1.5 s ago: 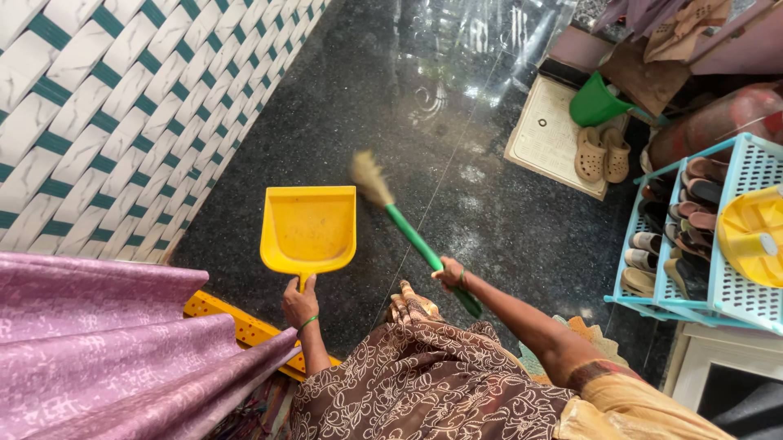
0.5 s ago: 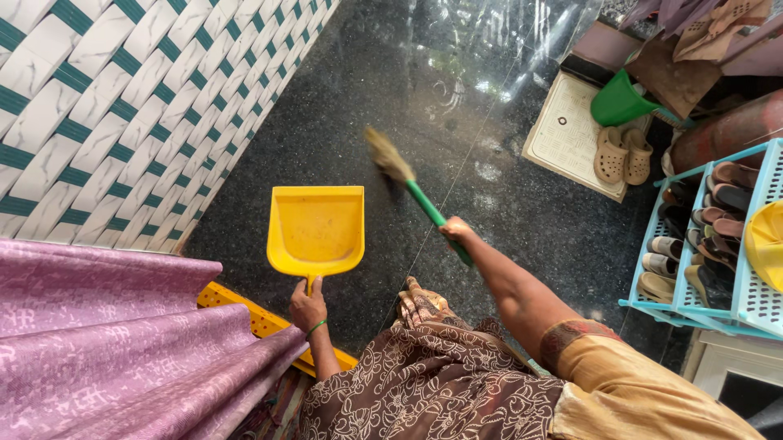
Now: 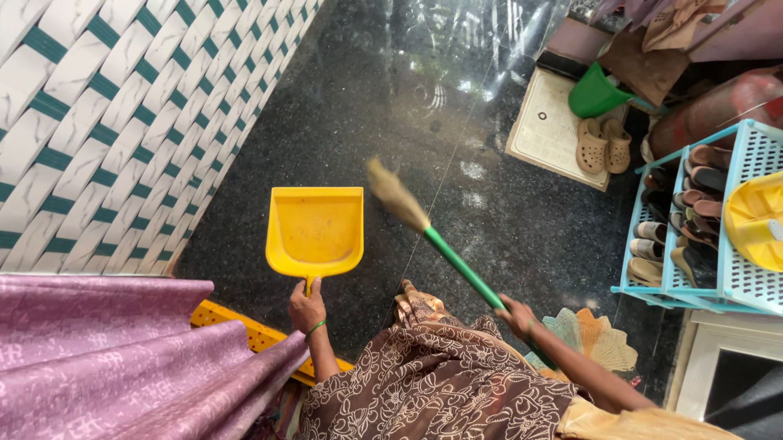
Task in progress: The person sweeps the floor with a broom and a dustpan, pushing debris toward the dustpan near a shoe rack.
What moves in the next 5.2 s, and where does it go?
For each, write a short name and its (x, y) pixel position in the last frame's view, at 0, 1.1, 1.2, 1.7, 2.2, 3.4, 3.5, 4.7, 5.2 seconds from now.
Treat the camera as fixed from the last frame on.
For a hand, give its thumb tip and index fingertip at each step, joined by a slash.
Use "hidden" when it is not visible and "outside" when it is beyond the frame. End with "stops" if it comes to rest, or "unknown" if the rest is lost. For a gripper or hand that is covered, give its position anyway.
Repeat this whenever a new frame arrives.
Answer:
yellow plastic dustpan: (314, 232) (316, 226) (318, 228) (315, 230) (314, 233) (306, 234) (304, 235) (280, 242) (270, 249)
grass broom with green handle: (445, 249) (465, 230) (482, 257) (422, 239) (479, 224) (460, 242) (463, 256) (388, 229) (339, 245)
left hand: (318, 277)/(306, 278) (319, 272)/(305, 274) (320, 272)/(307, 274) (319, 275)/(308, 277) (318, 277)/(306, 279) (311, 280)/(300, 282) (310, 281)/(299, 283) (292, 289)/(285, 294) (284, 295)/(276, 301)
right hand: (486, 307)/(484, 293) (504, 295)/(508, 280) (508, 312)/(510, 303) (437, 277)/(441, 285) (492, 290)/(496, 269) (516, 320)/(506, 286) (531, 325)/(515, 295) (457, 301)/(461, 282) (399, 264)/(397, 259)

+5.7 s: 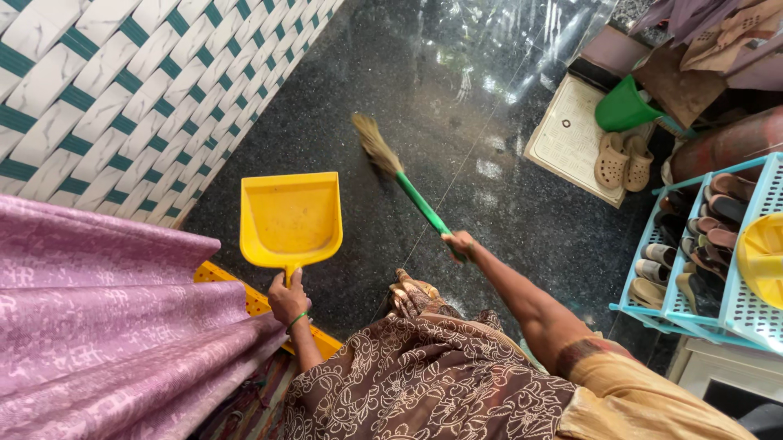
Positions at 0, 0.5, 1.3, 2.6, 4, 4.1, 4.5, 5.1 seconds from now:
yellow plastic dustpan: (291, 221) (302, 218) (308, 214) (316, 212) (308, 213) (309, 214) (313, 217) (303, 218)
grass broom with green handle: (410, 191) (436, 242) (444, 205) (435, 197) (450, 246) (459, 261) (445, 227) (401, 227)
left hand: (299, 267)/(290, 272) (307, 266)/(300, 270) (312, 261)/(302, 264) (317, 259)/(305, 260) (310, 259)/(298, 260) (309, 259)/(297, 260) (313, 263)/(301, 264) (304, 265)/(291, 267)
right hand: (435, 232)/(442, 243) (476, 303)/(474, 289) (479, 269)/(481, 251) (472, 255)/(473, 228) (523, 315)/(506, 294) (537, 324)/(519, 302) (504, 282)/(493, 266) (471, 270)/(460, 248)

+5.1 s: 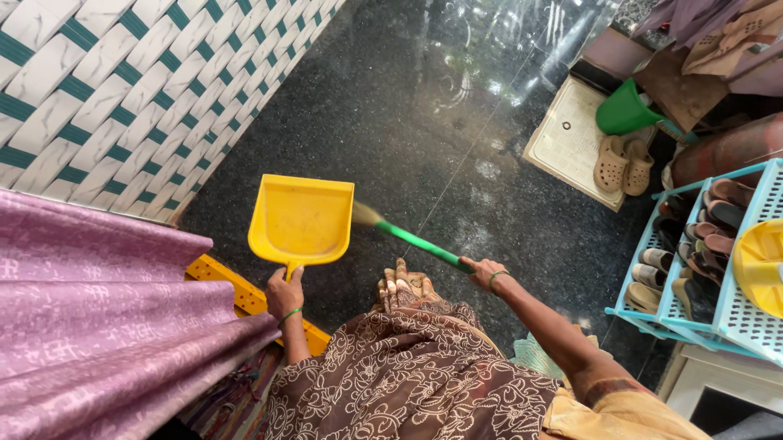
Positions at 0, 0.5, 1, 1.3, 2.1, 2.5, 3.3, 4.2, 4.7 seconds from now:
yellow plastic dustpan: (301, 221) (308, 214) (309, 212) (312, 210) (310, 212) (314, 211) (317, 215) (290, 232) (291, 233)
grass broom with green handle: (399, 232) (403, 195) (419, 241) (436, 228) (524, 265) (458, 239) (477, 195) (391, 192) (472, 256)
left hand: (301, 267)/(289, 269) (307, 260)/(296, 260) (309, 258)/(297, 258) (310, 258)/(299, 257) (310, 257)/(299, 258) (313, 258)/(302, 260) (316, 261)/(305, 263) (291, 278)/(279, 279) (293, 278)/(282, 281)
right hand: (468, 276)/(457, 254) (448, 244)/(446, 226) (488, 302)/(482, 279) (488, 286)/(484, 267) (509, 307)/(514, 304) (454, 286)/(459, 283) (480, 262)/(492, 242) (446, 239)/(443, 226) (495, 321)/(499, 299)

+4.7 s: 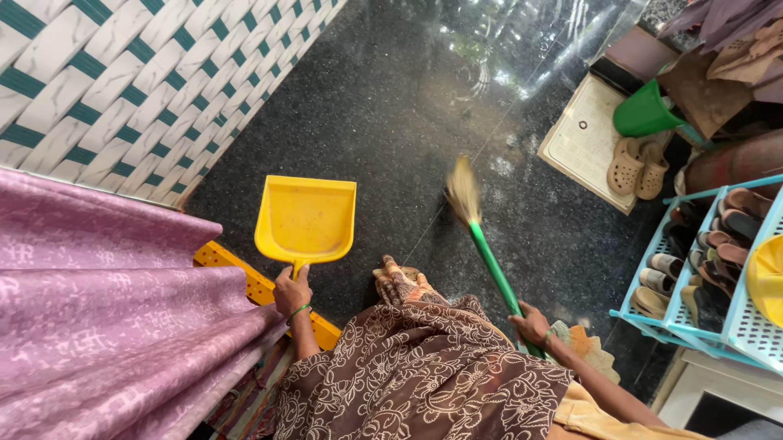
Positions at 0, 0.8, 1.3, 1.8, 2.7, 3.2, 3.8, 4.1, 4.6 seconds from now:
yellow plastic dustpan: (306, 220) (295, 223) (291, 223) (288, 225) (283, 228) (291, 226) (295, 223) stops
grass broom with green handle: (485, 249) (438, 223) (440, 225) (408, 201) (363, 166) (424, 179) (417, 253) (428, 243) (470, 197)
left hand: (307, 265)/(295, 267) (298, 271)/(285, 272) (294, 270)/(282, 271) (292, 272)/(279, 273) (287, 275)/(275, 276) (294, 273)/(282, 274) (298, 269)/(285, 270) stops
right hand: (506, 314)/(510, 292) (487, 302)/(484, 293) (505, 281)/(499, 263) (449, 265)/(447, 251) (393, 210)/(394, 192) (443, 228)/(443, 231) (484, 309)/(479, 287) (501, 293)/(491, 279) (510, 260)/(514, 242)

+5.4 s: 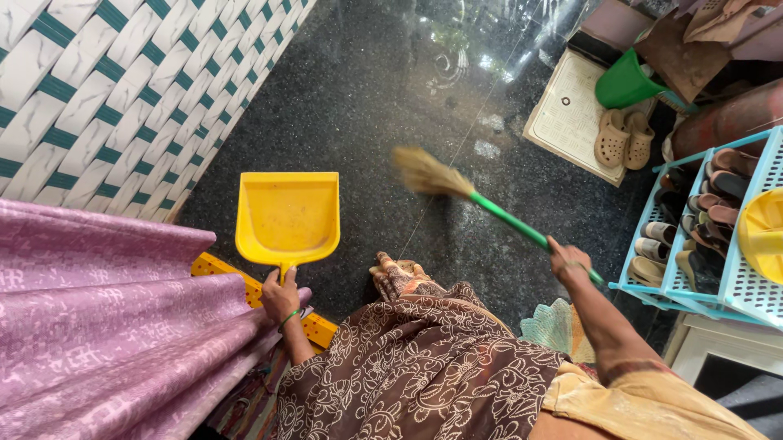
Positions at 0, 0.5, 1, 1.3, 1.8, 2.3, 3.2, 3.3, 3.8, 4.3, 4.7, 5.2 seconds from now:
yellow plastic dustpan: (288, 219) (300, 210) (302, 213) (301, 213) (296, 213) (299, 214) (283, 217) (282, 219) (273, 220) (269, 223) (279, 220) (294, 217)
grass broom with green handle: (492, 208) (502, 208) (493, 212) (441, 171) (468, 203) (428, 226) (458, 222) (456, 205) (380, 187) (335, 199) (389, 158) (412, 207)
left hand: (294, 267)/(286, 269) (303, 259)/(290, 260) (305, 261)/(295, 263) (304, 261)/(294, 263) (300, 260)/(290, 262) (302, 261)/(294, 265) (289, 265)/(284, 271) (288, 267)/(282, 271) (282, 270)/(275, 273) (277, 271)/(267, 273) (286, 270)/(277, 272) (299, 263)/(287, 264)
right hand: (553, 248)/(544, 232) (535, 281)/(546, 262) (489, 260)/(495, 252) (454, 223)/(458, 212) (494, 279)/(495, 255) (457, 272)/(454, 265) (532, 269)/(516, 255) (519, 257)/(506, 234) (456, 254)/(453, 248) (397, 225)/(383, 218) (422, 206)/(420, 188) (466, 276)/(475, 271)

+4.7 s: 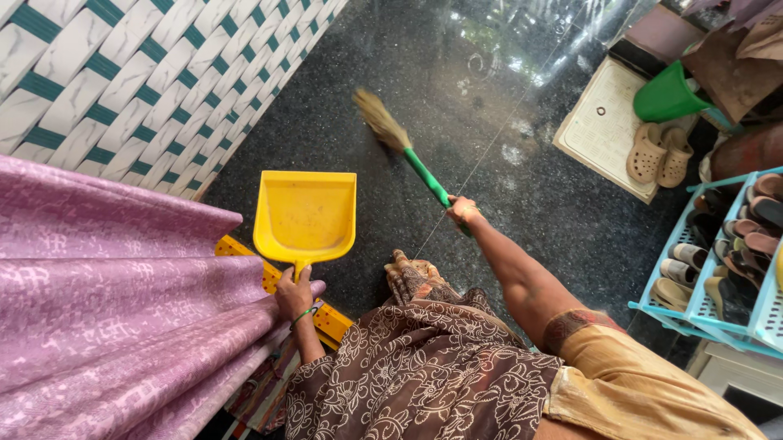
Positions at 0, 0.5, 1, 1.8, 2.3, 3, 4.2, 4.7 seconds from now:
yellow plastic dustpan: (305, 218) (319, 215) (325, 211) (345, 207) (350, 209) (355, 204) (350, 209) (347, 207)
grass broom with green handle: (415, 163) (435, 213) (451, 206) (489, 247) (477, 199) (541, 245) (490, 250) (453, 201)
left hand: (308, 267)/(299, 268) (321, 261)/(309, 261) (325, 258)/(314, 259) (342, 255)/(328, 254) (346, 257)/(333, 255) (353, 252)/(334, 245) (349, 255)/(333, 250) (346, 254)/(330, 249)
right hand: (445, 212)/(444, 194) (486, 285)/(495, 281) (509, 264)/(509, 257) (557, 305)/(556, 288) (524, 268)/(529, 249) (526, 281)/(532, 278) (509, 320)/(511, 302) (485, 263)/(487, 245)

